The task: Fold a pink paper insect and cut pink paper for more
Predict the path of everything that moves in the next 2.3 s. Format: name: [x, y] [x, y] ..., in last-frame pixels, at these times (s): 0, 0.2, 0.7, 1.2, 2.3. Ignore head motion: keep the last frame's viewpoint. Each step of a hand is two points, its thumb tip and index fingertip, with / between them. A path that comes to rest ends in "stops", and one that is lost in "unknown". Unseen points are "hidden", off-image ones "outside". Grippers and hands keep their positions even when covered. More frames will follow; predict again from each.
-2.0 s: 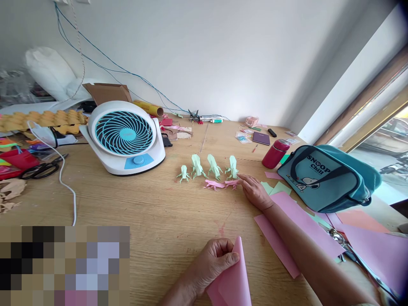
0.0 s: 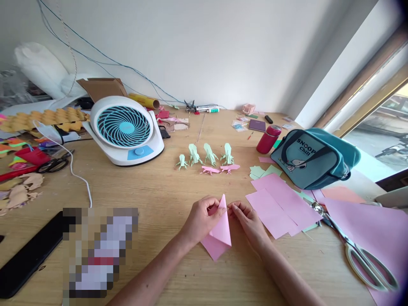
folded pink paper sheet: [219, 231] [217, 237] [225, 236] [226, 241] [230, 232]
left hand: [224, 209]/[219, 217] [225, 212]/[220, 220] [232, 226]/[228, 233] [232, 232]/[229, 233] [233, 229]/[231, 238]
right hand: [233, 204]/[229, 210] [235, 209]/[229, 213] [235, 219]/[231, 220] [234, 221]/[230, 223] [238, 223]/[235, 224]

